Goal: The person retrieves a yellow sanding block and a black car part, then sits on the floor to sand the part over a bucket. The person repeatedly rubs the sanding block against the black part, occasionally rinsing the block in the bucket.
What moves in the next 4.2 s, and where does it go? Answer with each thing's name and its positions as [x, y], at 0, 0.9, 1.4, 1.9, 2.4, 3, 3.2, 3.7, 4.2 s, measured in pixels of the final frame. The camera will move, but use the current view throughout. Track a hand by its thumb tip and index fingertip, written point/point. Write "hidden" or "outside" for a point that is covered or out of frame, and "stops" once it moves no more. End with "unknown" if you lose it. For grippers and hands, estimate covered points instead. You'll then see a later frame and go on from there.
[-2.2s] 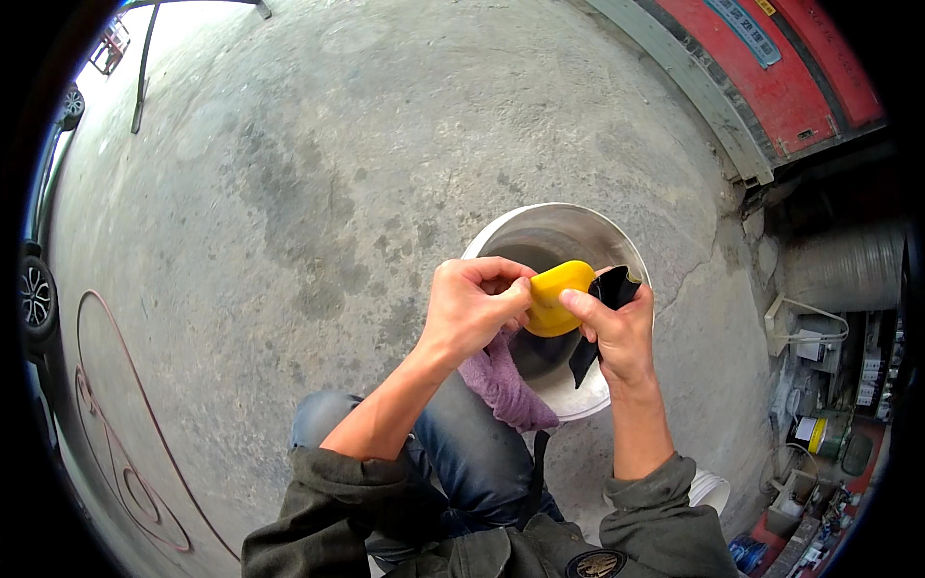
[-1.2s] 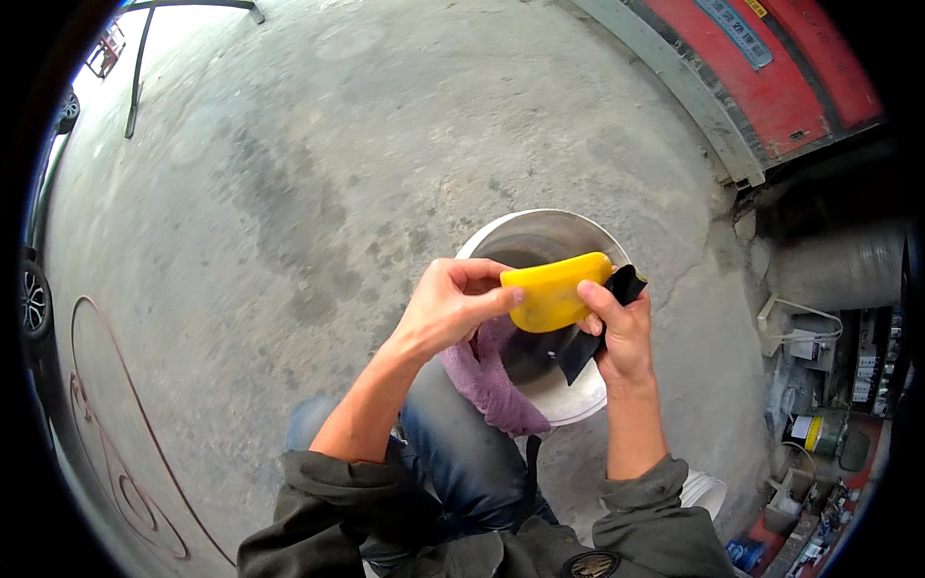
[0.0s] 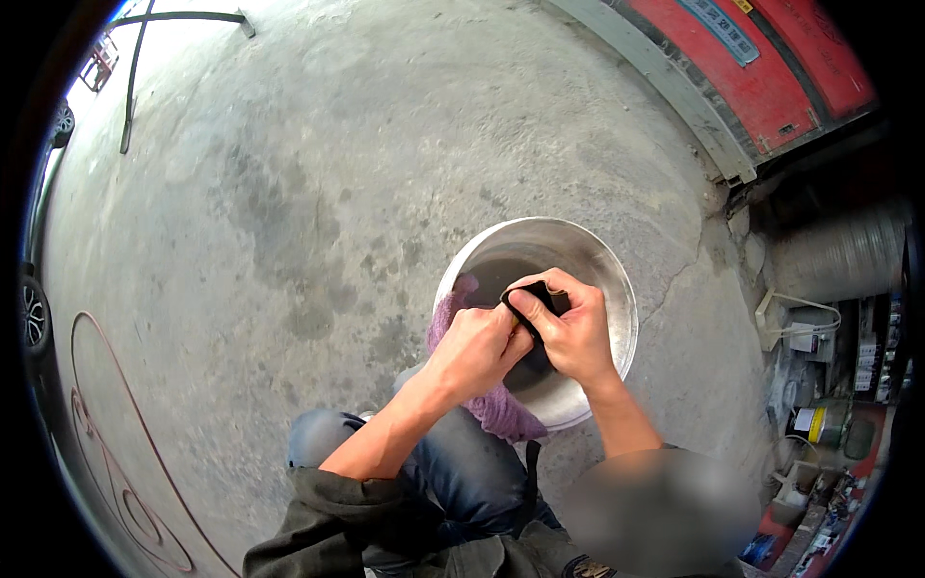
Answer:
yellow plastic sanding block: hidden [523, 290] [522, 310] [496, 279] [497, 280] [525, 301] [522, 306] [544, 342] [554, 365]
black folded sandpaper sheet: [532, 306] [570, 294] [563, 324] [530, 331] [565, 260] [577, 274] [573, 280] [602, 303] [605, 311]
left hand: [526, 334]/[515, 325] [515, 319]/[518, 281] [521, 316]/[497, 288] [496, 284]/[493, 278] [498, 286]/[496, 273] [504, 286]/[501, 259] [510, 288]/[508, 263] [540, 316]/[540, 297] [548, 324]/[541, 332]
right hand: [516, 295]/[517, 289] [571, 245]/[562, 247] [557, 263]/[540, 281] [520, 305]/[534, 307] [557, 269]/[545, 267] [540, 289]/[542, 276] [537, 298]/[537, 281] [558, 318]/[566, 308] [561, 336]/[570, 324]

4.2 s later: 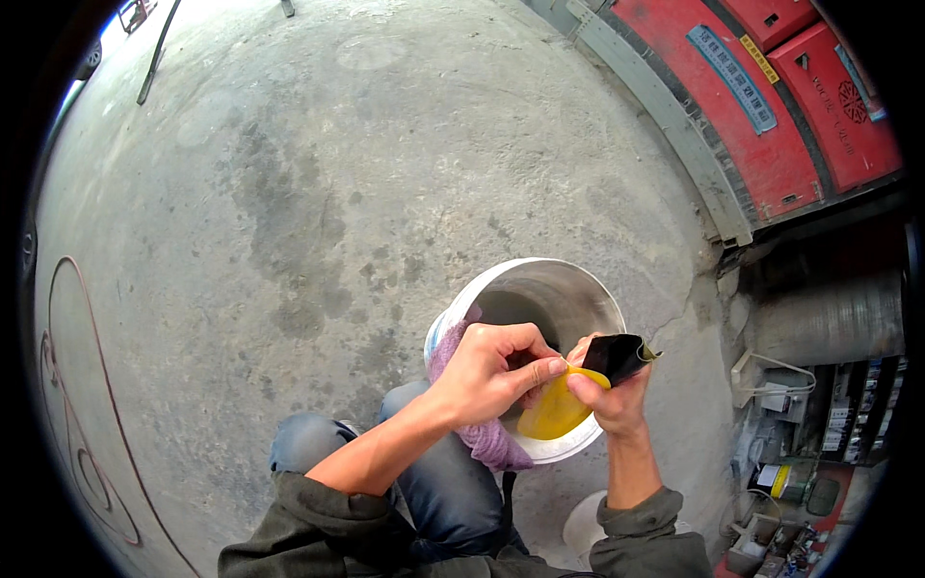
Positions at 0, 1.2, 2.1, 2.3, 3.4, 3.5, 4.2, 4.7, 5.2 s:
yellow plastic sanding block: [559, 403] [565, 402] [563, 397] [561, 382] [559, 390] [559, 391] [558, 389] [562, 395] [560, 399]
left hand: [560, 365]/[551, 371] [554, 373]/[551, 370] [550, 363]/[552, 363] [549, 349]/[550, 343] [556, 357]/[557, 359] [555, 354]/[555, 358] [552, 356]/[555, 357] [549, 363]/[550, 365] [550, 365]/[551, 366]

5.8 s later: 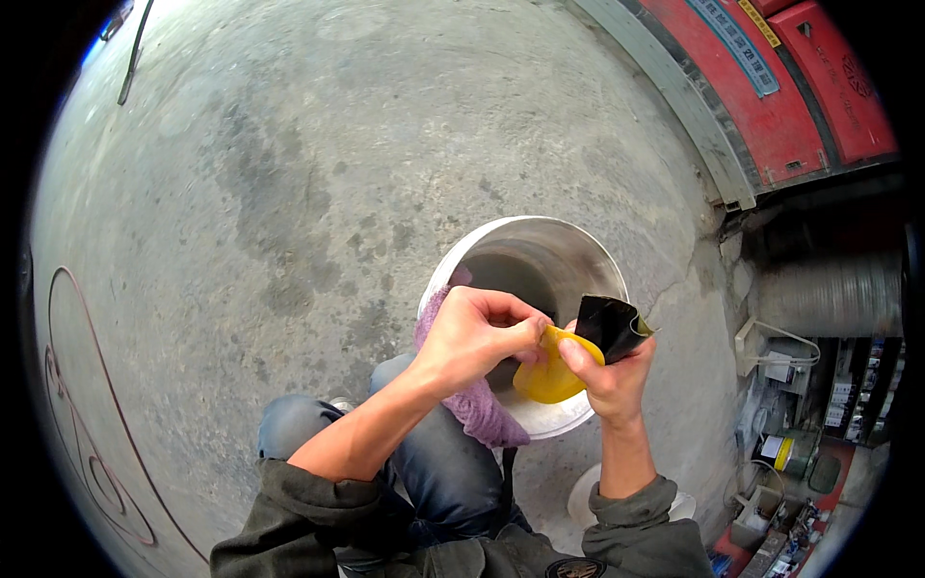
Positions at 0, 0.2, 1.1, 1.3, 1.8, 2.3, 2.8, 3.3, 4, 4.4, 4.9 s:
yellow plastic sanding block: [555, 367] [549, 365] [542, 366] [542, 367] [539, 374] [537, 376] [548, 371] [550, 379] [547, 374] [548, 372] [557, 339]
black folded sandpaper sheet: [608, 328] [605, 329] [595, 332] [592, 332] [581, 339] [571, 340] [606, 330] [606, 333] [608, 337] [618, 327] [627, 325]
left hand: [538, 324]/[542, 329] [539, 320]/[539, 324] [538, 327]/[539, 324] [539, 330]/[536, 325] [531, 335]/[531, 336] [527, 337]/[526, 339] [532, 326]/[540, 330] [534, 338]/[541, 340] [539, 325]/[540, 328] [544, 329]/[542, 329] [549, 354]/[548, 329]
right hand: [566, 345]/[570, 331] [562, 341]/[570, 328] [550, 343]/[559, 323] [548, 344]/[557, 325] [541, 350]/[554, 335] [539, 354]/[551, 336] [558, 350]/[565, 332] [560, 355]/[567, 341] [562, 350]/[569, 340] [569, 344]/[579, 331] [593, 320]/[605, 307]

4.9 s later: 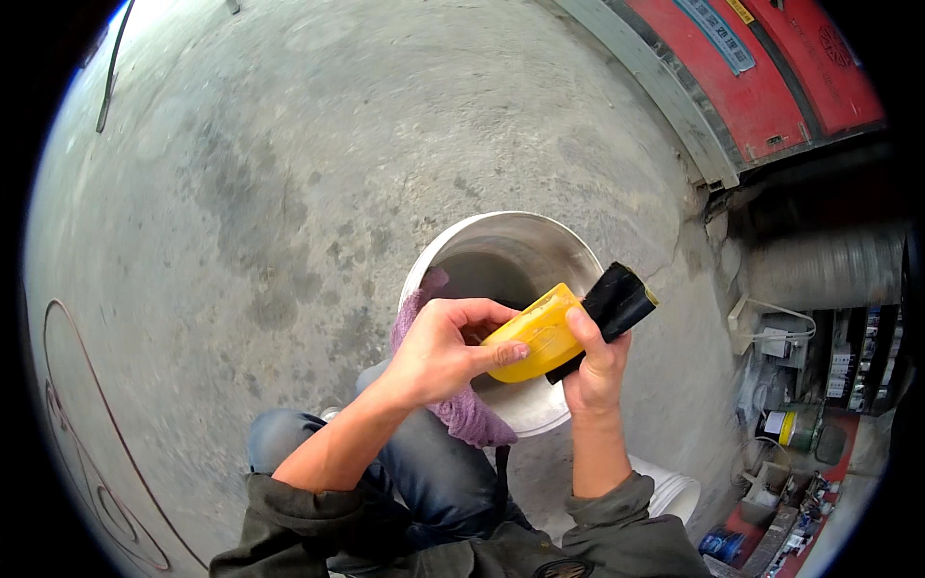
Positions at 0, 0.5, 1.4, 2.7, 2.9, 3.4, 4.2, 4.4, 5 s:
yellow plastic sanding block: [533, 335] [518, 377] [478, 302] [510, 319] [516, 322] [494, 323] [513, 300] [500, 291] [488, 281]
black folded sandpaper sheet: [606, 315] [592, 329] [515, 295] [498, 295] [546, 257] [507, 279] [574, 262] [589, 278] [465, 289]
left hand: [526, 351]/[524, 326] [501, 365]/[520, 351] [489, 314]/[486, 278] [493, 345]/[507, 316] [521, 348]/[528, 304] [515, 346]/[513, 321] [525, 326]/[518, 322] [511, 315]/[508, 307] [471, 326]/[474, 283]
right hand: [570, 313]/[582, 298] [568, 353]/[549, 323] [505, 299]/[511, 302] [494, 291]/[510, 251] [548, 252]/[501, 295] [488, 310]/[524, 248] [578, 255]/[569, 254] [596, 269]/[604, 261] [408, 348]/[422, 260]

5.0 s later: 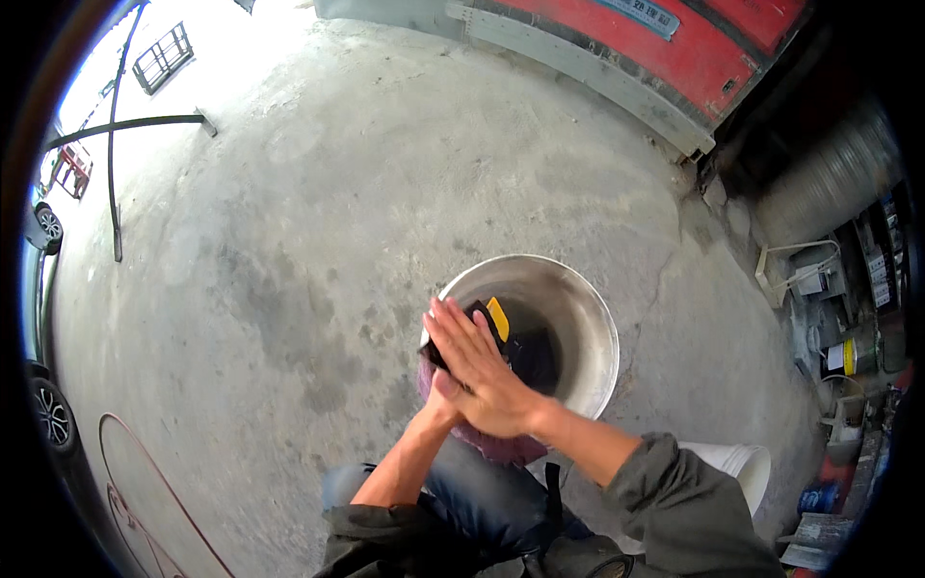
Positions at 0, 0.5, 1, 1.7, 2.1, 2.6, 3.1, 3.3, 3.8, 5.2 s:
yellow plastic sanding block: [493, 324] [511, 362] [510, 347] [509, 325] [509, 330] [510, 338] [497, 323] [495, 321] [502, 333] [539, 355]
black folded sandpaper sheet: [462, 335] [510, 302] [481, 303] [474, 328] [471, 312] [544, 286] [583, 300] [594, 297] [570, 309] [578, 324]
left hand: [489, 365]/[481, 329] [523, 379]/[525, 345] [509, 384]/[516, 352] [502, 364]/[502, 328] [504, 366]/[507, 327] [514, 360]/[513, 317] [477, 320]/[506, 310] [465, 316]/[502, 306] [504, 338]/[503, 325] [518, 351]/[517, 339]
right hand: [429, 390]/[425, 322] [494, 304]/[505, 258] [478, 311]/[481, 264] [452, 349]/[451, 292] [474, 324]/[468, 274] [570, 262]/[537, 252] [589, 293]/[584, 275] [594, 291]/[594, 276] [537, 315]/[545, 312] [539, 342]/[542, 332]

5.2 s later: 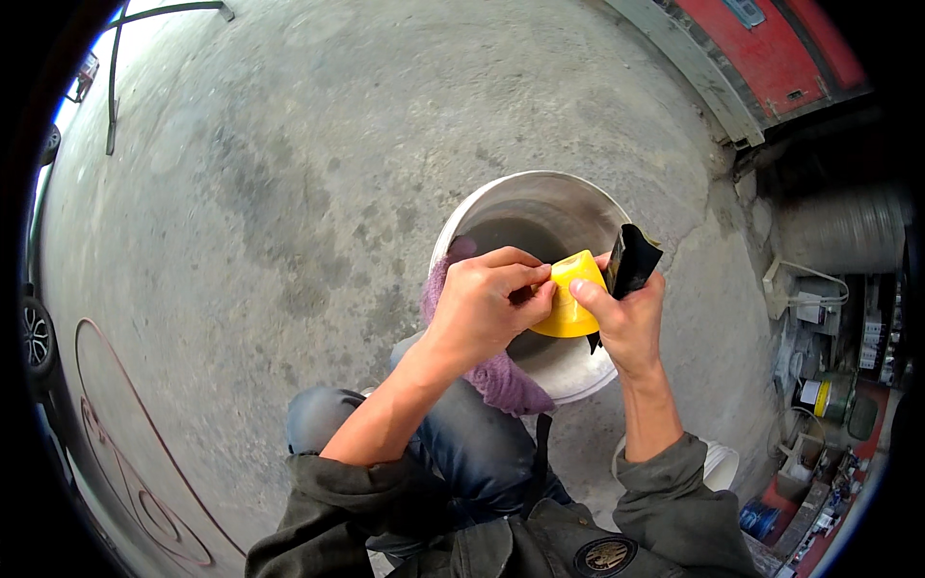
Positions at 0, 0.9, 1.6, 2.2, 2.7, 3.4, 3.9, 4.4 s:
yellow plastic sanding block: [571, 296] [591, 281] [580, 288] [604, 277] [602, 269] [558, 277] [525, 251] [506, 241]
black folded sandpaper sheet: [626, 272] [664, 277] [655, 286] [677, 281] [672, 286] [616, 278] [595, 257] [578, 242]
left hand: [546, 286]/[547, 271] [526, 257]/[529, 252] [527, 266]/[535, 255] [527, 255]/[529, 249] [513, 257]/[522, 264] [561, 278]/[560, 244] [526, 254]/[522, 220] [511, 250]/[509, 232]
right hand: [577, 282]/[580, 270] [627, 271]/[628, 254] [607, 285]/[620, 267] [637, 273]/[646, 256] [629, 273]/[639, 264] [592, 264]/[587, 250] [511, 282]/[510, 273] [570, 241]/[579, 236]

